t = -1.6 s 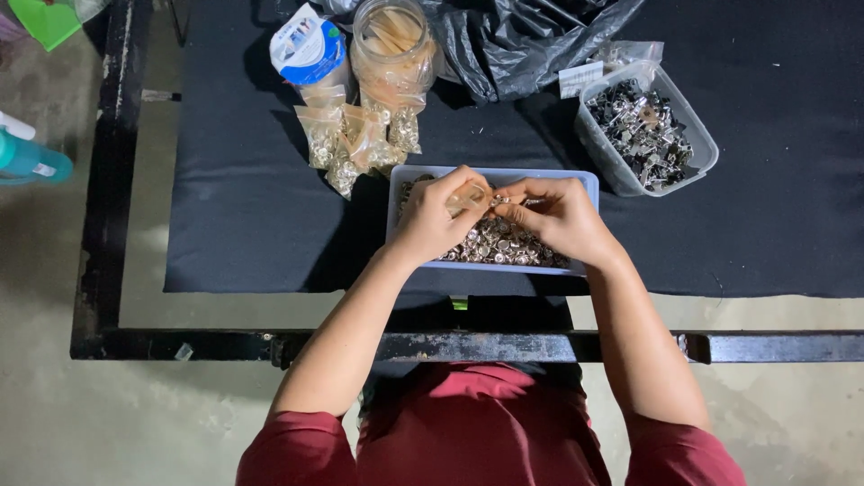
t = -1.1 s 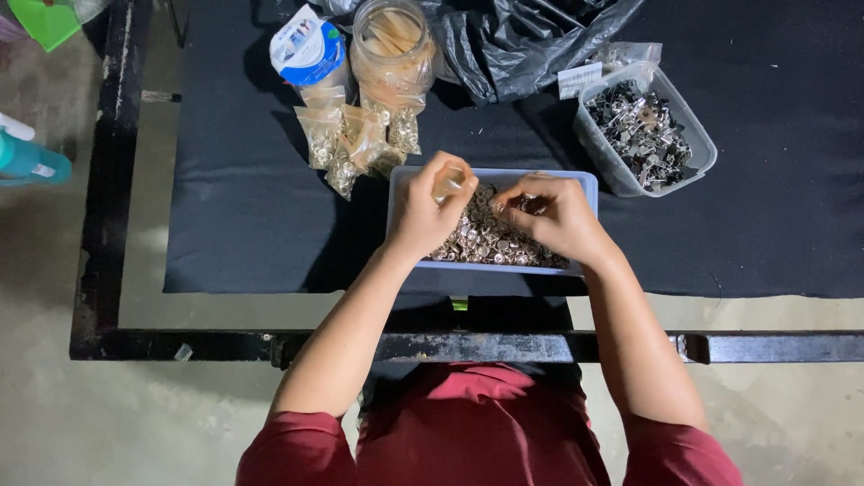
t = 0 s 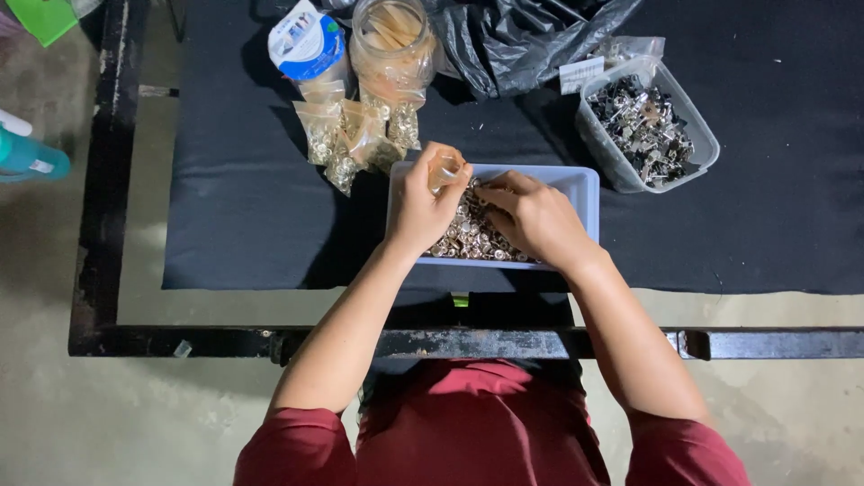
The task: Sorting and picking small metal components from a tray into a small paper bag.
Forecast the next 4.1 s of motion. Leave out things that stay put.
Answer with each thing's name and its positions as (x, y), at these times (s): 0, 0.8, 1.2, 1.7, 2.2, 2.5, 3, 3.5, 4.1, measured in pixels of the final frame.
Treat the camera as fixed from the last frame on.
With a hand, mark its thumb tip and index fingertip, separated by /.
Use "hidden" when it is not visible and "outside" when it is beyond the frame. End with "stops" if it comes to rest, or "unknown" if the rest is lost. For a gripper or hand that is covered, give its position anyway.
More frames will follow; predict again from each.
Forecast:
small translucent tan bag: (444, 169) (416, 159) (408, 149) (404, 147) (404, 147) (413, 149) (467, 197) (478, 207) (481, 208)
left hand: (467, 163)/(462, 168) (438, 143)/(435, 151) (431, 137)/(426, 145) (427, 134)/(420, 144) (432, 132)/(422, 135) (439, 142)/(432, 151) (494, 198)/(490, 192) (505, 210)/(506, 200) (509, 213)/(507, 205)
right hand: (491, 216)/(481, 201) (496, 206)/(476, 199) (450, 221)/(441, 190) (488, 212)/(480, 203) (431, 238)/(445, 219) (480, 227)/(469, 211) (522, 211)/(515, 213) stops

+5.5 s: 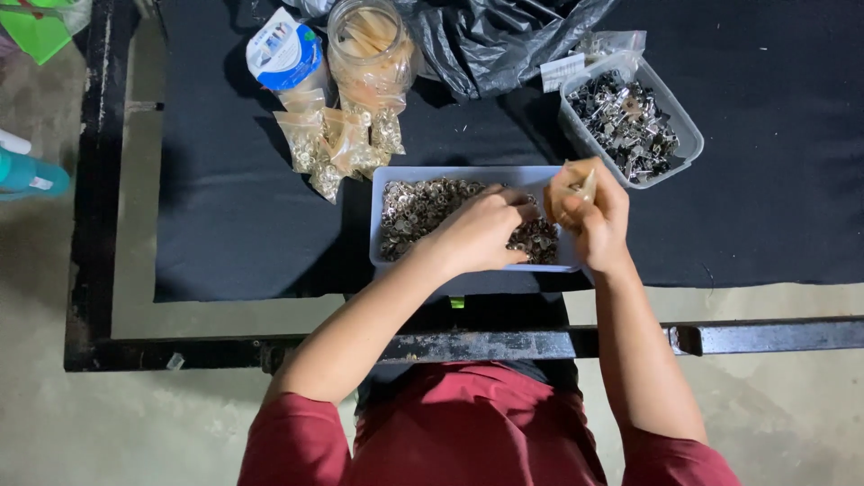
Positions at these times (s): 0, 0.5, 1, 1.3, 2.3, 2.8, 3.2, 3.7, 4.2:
small translucent tan bag: (575, 193) (540, 214) (506, 217) (525, 227) (502, 236) (519, 204) (511, 218) (533, 197) (514, 208)
left hand: (530, 261)/(525, 228) (485, 239)/(505, 216) (454, 205)/(472, 195) (443, 219)/(461, 203) (462, 221)/(479, 202) (455, 249)/(462, 212) (465, 237)/(478, 217) (444, 200)/(460, 198) (444, 193)/(469, 193)
right hand: (561, 193)/(555, 190) (506, 238)/(527, 213) (516, 236)/(519, 216) (495, 251)/(504, 231) (485, 259)/(483, 231) (505, 223)/(501, 193) (503, 232)/(496, 205) (519, 211)/(516, 190) (506, 225)/(505, 190)

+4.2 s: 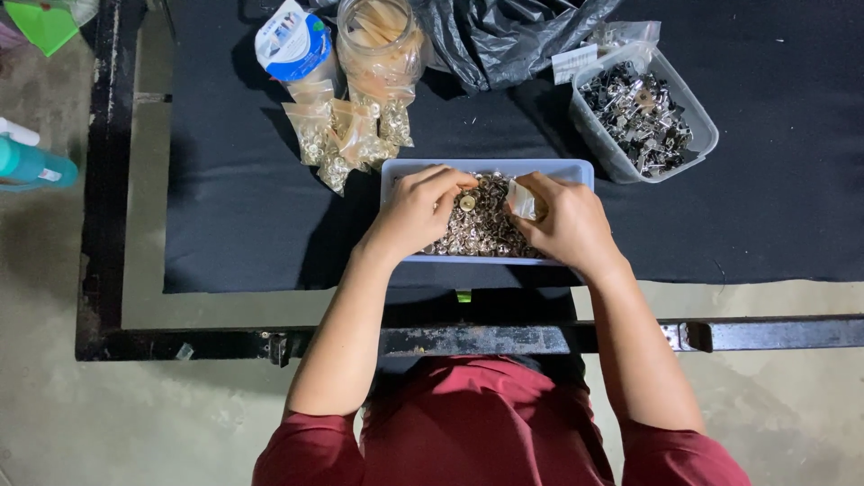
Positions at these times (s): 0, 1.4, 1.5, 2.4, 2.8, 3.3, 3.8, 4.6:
small translucent tan bag: (524, 201) (522, 214) (529, 208) (508, 222) (516, 220) (516, 205) (551, 194) (573, 186)
left hand: (453, 185)/(480, 185) (445, 196)/(474, 189) (451, 190)/(478, 183) (456, 200)/(475, 201) (467, 202)/(482, 186) (472, 209)/(485, 202) (474, 209)/(484, 194) (524, 239)/(513, 215)
right hand: (516, 219)/(515, 183) (530, 232)/(513, 197) (526, 224)/(515, 189) (526, 230)/(496, 200) (524, 235)/(504, 201) (516, 225)/(510, 189) (537, 199)/(540, 208) (546, 181)/(552, 171)

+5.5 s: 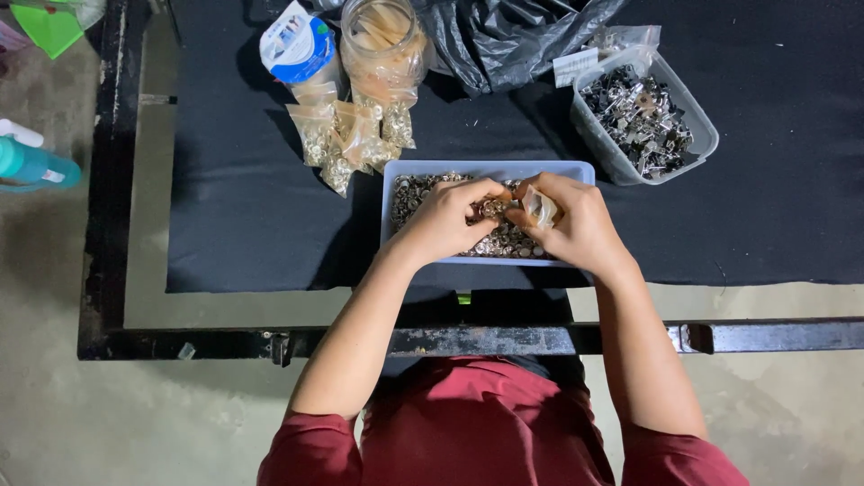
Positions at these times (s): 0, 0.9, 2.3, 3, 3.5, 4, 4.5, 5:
small translucent tan bag: (539, 207) (534, 211) (518, 200) (520, 231) (512, 228) (563, 193) (553, 202) (585, 192)
left hand: (497, 222)/(511, 196) (488, 202)/(503, 189) (475, 217)/(483, 181) (451, 243)/(430, 212) (480, 250)/(458, 218) (499, 250)/(475, 219) (491, 248)/(471, 238) (507, 218)/(515, 193)
right hand: (516, 209)/(521, 203) (517, 203)/(517, 199) (527, 220)/(520, 181) (501, 242)/(508, 238) (479, 235)/(498, 247) (529, 177)/(524, 198) (523, 194)/(524, 209) (552, 183)/(548, 193)

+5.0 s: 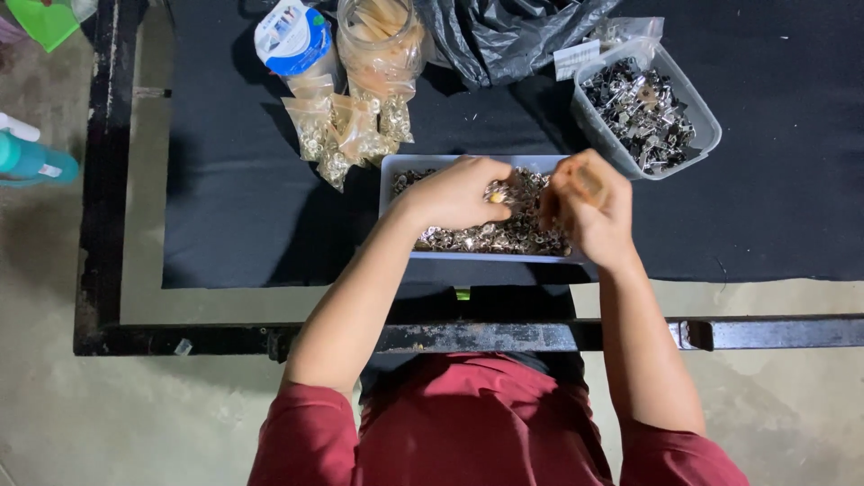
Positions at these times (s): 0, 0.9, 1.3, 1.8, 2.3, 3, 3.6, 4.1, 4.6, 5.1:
small translucent tan bag: (586, 186) (576, 185) (574, 186) (574, 185) (566, 187) (575, 179) (576, 185) (574, 190) (524, 216) (507, 239)
left hand: (507, 213)/(515, 187) (422, 222)/(463, 236) (428, 216)/(442, 209) (478, 245)/(426, 193) (485, 243)/(441, 180) (467, 221)/(461, 199) (505, 196)/(524, 169) (522, 196)/(535, 182) (488, 205)/(488, 201) (431, 236)/(431, 234)
right hand: (553, 177)/(548, 188) (540, 178)/(540, 187) (534, 181)/(535, 191) (530, 180)/(530, 193) (528, 181)/(530, 196) (555, 161)/(559, 171) (552, 173)/(544, 184) (546, 176)/(552, 194) (507, 216)/(514, 210) (487, 236)/(484, 232)

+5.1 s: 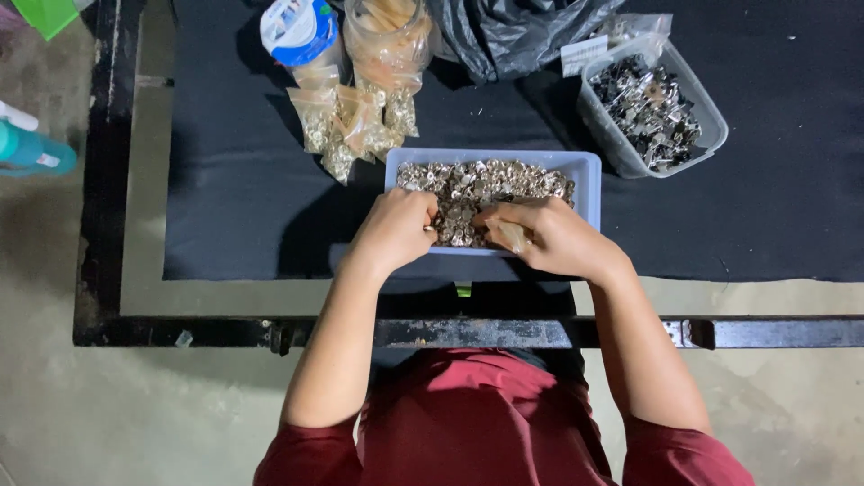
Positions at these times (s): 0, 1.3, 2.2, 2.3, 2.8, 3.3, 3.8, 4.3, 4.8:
small translucent tan bag: (510, 235) (536, 199) (376, 159) (376, 161) (378, 155) (393, 152) (384, 153) (394, 151) (395, 148)
left hand: (433, 231)/(433, 229) (456, 202)/(459, 196) (389, 155)/(406, 142) (378, 153)/(402, 142) (389, 155)/(403, 144) (407, 157)/(418, 154) (395, 151)/(413, 150) (401, 153)/(417, 153) (406, 153)/(419, 154)
right hand: (491, 232)/(487, 228) (512, 204)/(513, 195) (452, 177)/(443, 168) (436, 206)/(416, 206) (398, 241)/(413, 233) (448, 218)/(442, 208) (413, 234)/(406, 228) (415, 236)/(415, 227) (470, 215)/(462, 214)

